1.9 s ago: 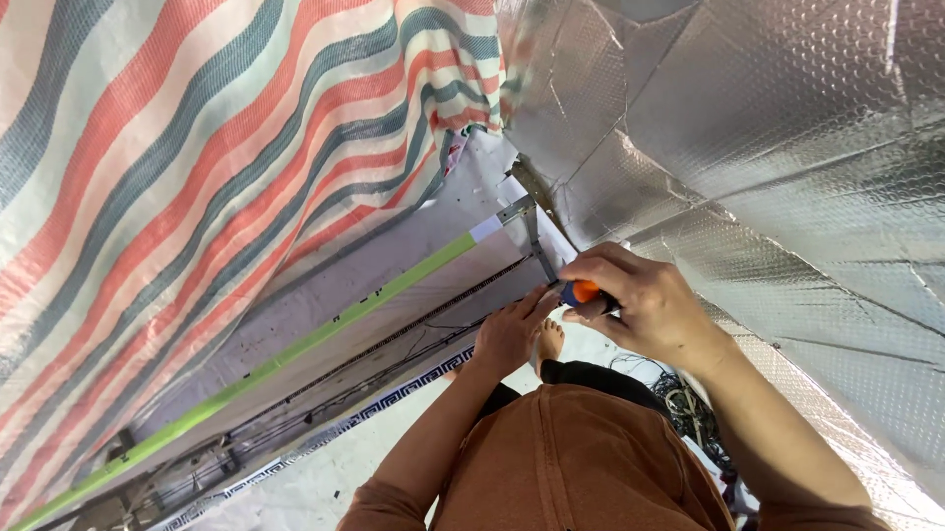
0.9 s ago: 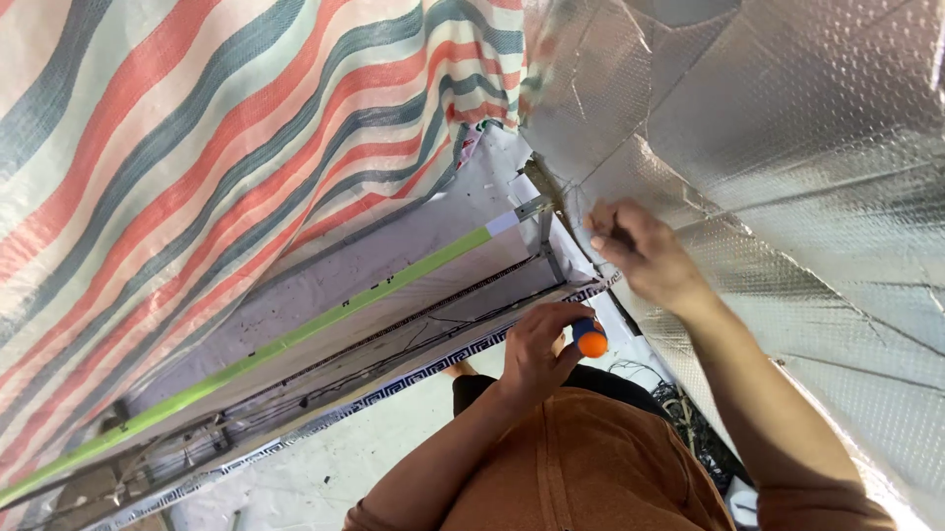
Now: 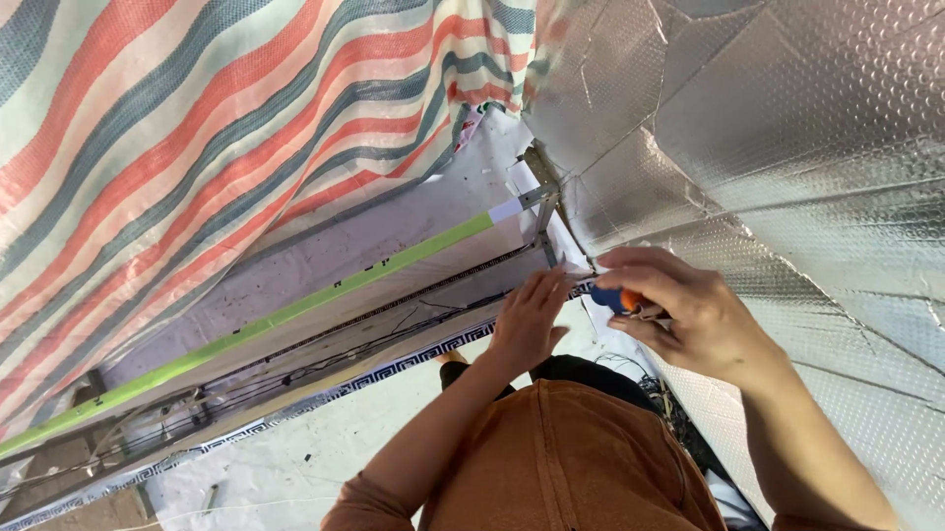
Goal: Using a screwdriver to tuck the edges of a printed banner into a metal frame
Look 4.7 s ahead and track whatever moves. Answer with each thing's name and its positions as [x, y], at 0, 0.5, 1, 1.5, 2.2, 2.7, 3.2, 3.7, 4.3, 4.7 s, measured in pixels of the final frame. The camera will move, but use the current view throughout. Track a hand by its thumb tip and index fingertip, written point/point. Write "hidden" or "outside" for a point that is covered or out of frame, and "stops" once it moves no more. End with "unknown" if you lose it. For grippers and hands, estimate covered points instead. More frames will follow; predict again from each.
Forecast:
blue and orange screwdriver: [616, 299] [625, 290] [624, 295] [630, 299] [615, 308] [613, 309] [608, 315] [606, 316] [605, 314] [618, 317]
printed banner with patterned border: [325, 389] [325, 389] [325, 389] [325, 389] [325, 389] [325, 389] [325, 389] [325, 389] [325, 389] [388, 364]
left hand: [566, 331]/[570, 280] [543, 316]/[570, 290] [542, 324]/[571, 288] [540, 323]/[571, 289] [541, 339]/[566, 291] [535, 334]/[566, 290] [541, 338]/[564, 288] [539, 334]/[563, 288] [536, 323]/[562, 287] [518, 331]/[517, 286]
right hand: [610, 324]/[601, 283] [620, 320]/[632, 272] [627, 326]/[625, 290] [646, 327]/[628, 291] [609, 329]/[611, 308] [598, 323]/[613, 288] [591, 323]/[622, 302] [602, 329]/[610, 310] [600, 324]/[611, 307] [596, 328]/[635, 307]

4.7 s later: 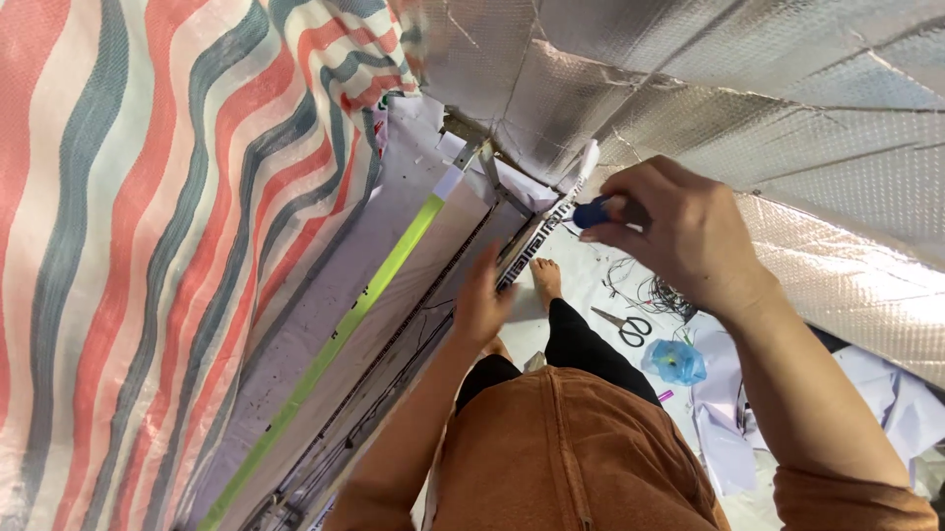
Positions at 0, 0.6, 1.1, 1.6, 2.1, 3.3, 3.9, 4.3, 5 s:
blue and orange screwdriver: [596, 212] [596, 209] [633, 193] [603, 201] [611, 201] [475, 385] [455, 397] [482, 388] outside
printed banner with patterned border: [413, 376] [337, 448] [300, 475] [306, 469] [312, 462] [256, 514] [273, 525] outside outside
left hand: [520, 282]/[497, 242] [429, 387]/[426, 379] [398, 429]/[394, 418] [407, 416]/[402, 419] [412, 412]/[406, 416] [460, 347]/[448, 353] [463, 342]/[457, 337] [404, 410]/[392, 391] outside
right hand: [583, 235]/[607, 194] [605, 215]/[612, 189] [653, 205]/[647, 157] [617, 199]/[619, 182] [610, 212]/[624, 168] [486, 398]/[485, 378] [464, 406]/[456, 387] [496, 398]/[487, 373] outside

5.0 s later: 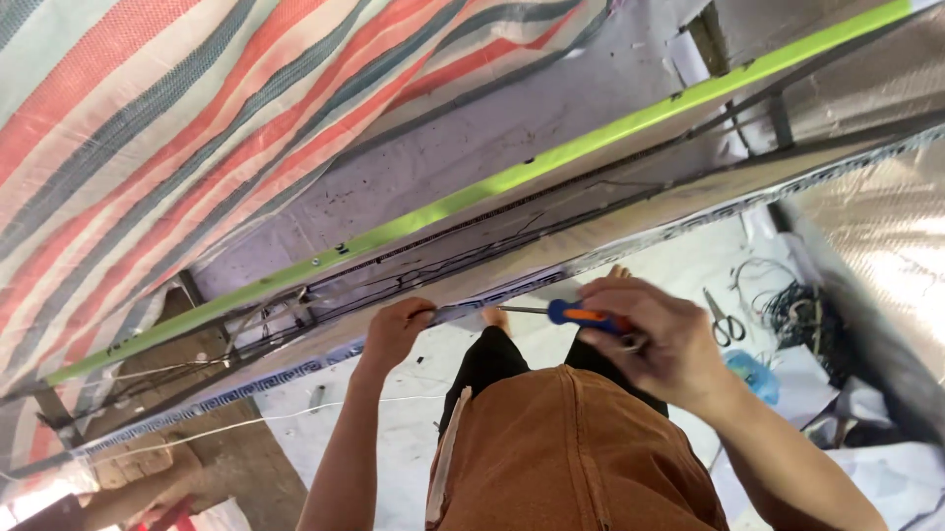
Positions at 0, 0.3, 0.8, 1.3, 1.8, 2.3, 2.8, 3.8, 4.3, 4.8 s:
blue and orange screwdriver: [580, 314] [511, 322] [346, 368] [309, 379] [285, 397] [263, 395] [259, 409] [269, 407] [258, 401] [261, 412]
printed banner with patterned border: [450, 298] [383, 309] [316, 340] [283, 346] [286, 345] [330, 329] [329, 328] [366, 324] [361, 323] [336, 331]
left hand: [431, 310]/[436, 302] [346, 324]/[352, 316] [356, 350]/[357, 345] [356, 357]/[354, 342] [358, 355]/[357, 342] [374, 353]/[365, 349] [389, 361]/[363, 335] [367, 348]/[369, 352] [369, 339]/[369, 343] [369, 339]/[367, 342]
right hand: [580, 332]/[581, 304] [504, 338]/[502, 311] [346, 385]/[335, 363] [306, 388]/[285, 374] [274, 396]/[265, 384] [255, 396]/[260, 385] [256, 410]/[264, 400] [263, 421]/[252, 398] [257, 425]/[253, 399] [258, 428]/[247, 413]

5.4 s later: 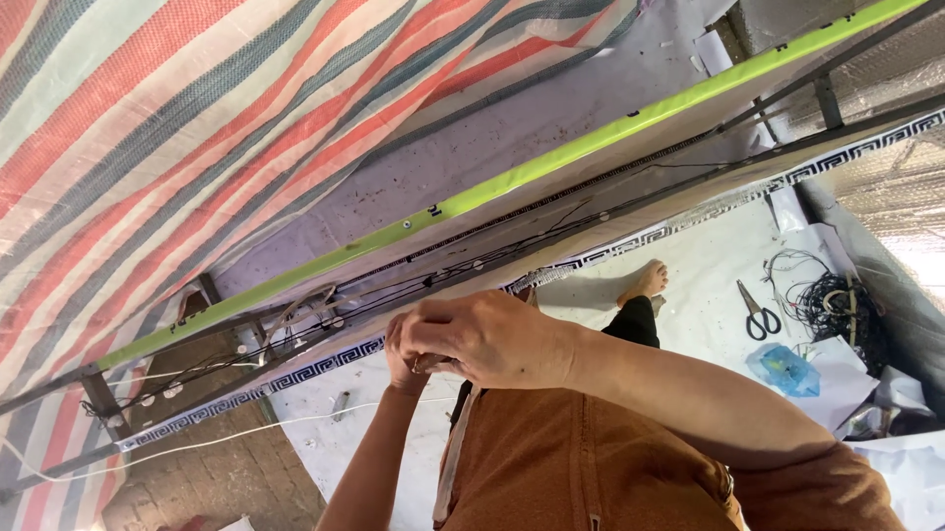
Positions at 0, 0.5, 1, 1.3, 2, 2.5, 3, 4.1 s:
blue and orange screwdriver: [425, 360] [426, 372] [425, 353] [426, 343] [445, 334] [437, 332] [439, 349] [444, 226]
printed banner with patterned border: [465, 285] [462, 285] [497, 272] [510, 267] [517, 263] [517, 262] [502, 268] [443, 309]
left hand: [435, 328]/[433, 331] [438, 327]/[434, 329] [440, 326]/[434, 328] [439, 325]/[433, 326] [436, 324]/[435, 325] [437, 321]/[439, 326] [440, 322]/[437, 320] [423, 249]/[405, 219]
right hand: [416, 371]/[412, 354] [417, 388]/[403, 366] [415, 372]/[412, 346] [418, 369]/[412, 338] [438, 359]/[425, 334] [436, 365]/[427, 325] [437, 374]/[418, 345] [430, 241]/[428, 204]

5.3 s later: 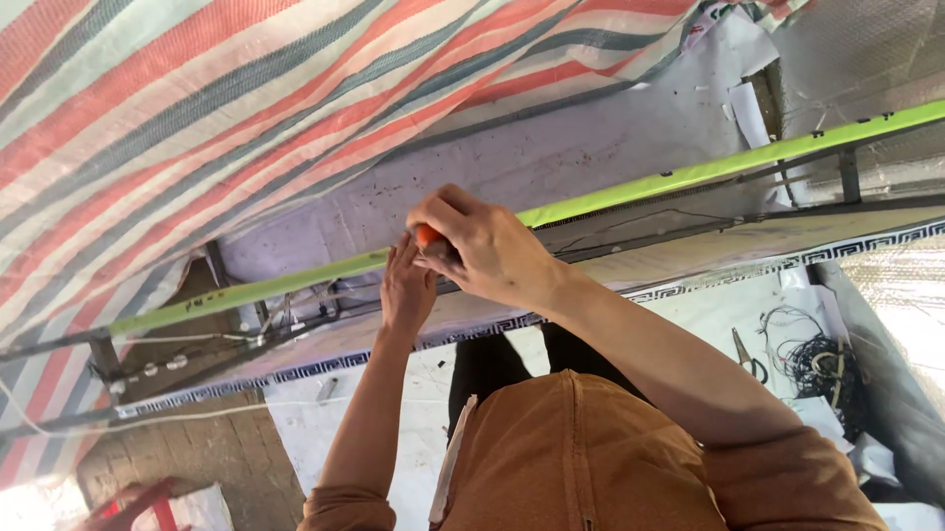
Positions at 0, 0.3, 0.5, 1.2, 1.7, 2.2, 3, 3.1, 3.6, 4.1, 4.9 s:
blue and orange screwdriver: [428, 237] [419, 238] [403, 246] [376, 260] [372, 270] [377, 269] [386, 264] [382, 265] [392, 269] [380, 286] [385, 283]
left hand: [434, 276]/[431, 249] [425, 270]/[426, 247] [432, 255]/[430, 243] stops
right hand: [416, 259]/[414, 226] [404, 253]/[410, 230] [391, 257]/[388, 232] [360, 268]/[366, 248] [357, 274]/[362, 264] [358, 284]/[365, 258] [369, 276]/[376, 255] [365, 280]/[371, 253] [376, 284]/[386, 262] [365, 291]/[375, 281] [377, 287]/[385, 273]

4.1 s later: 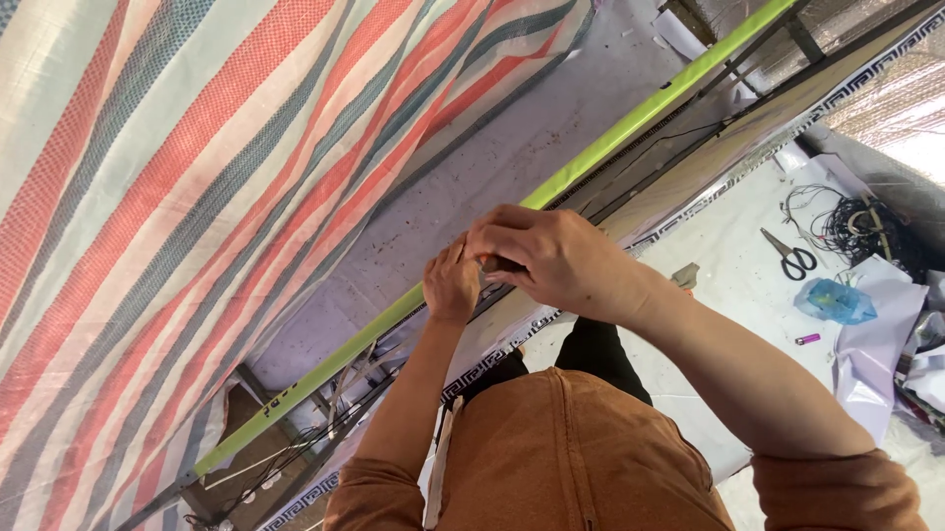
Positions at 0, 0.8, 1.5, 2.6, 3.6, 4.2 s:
blue and orange screwdriver: [489, 263] [489, 260] [496, 243] [496, 259] [497, 259] [510, 254]
right hand: [476, 274]/[482, 260] [483, 268]/[487, 250] [490, 276]/[495, 236] [487, 277]/[489, 248] stops

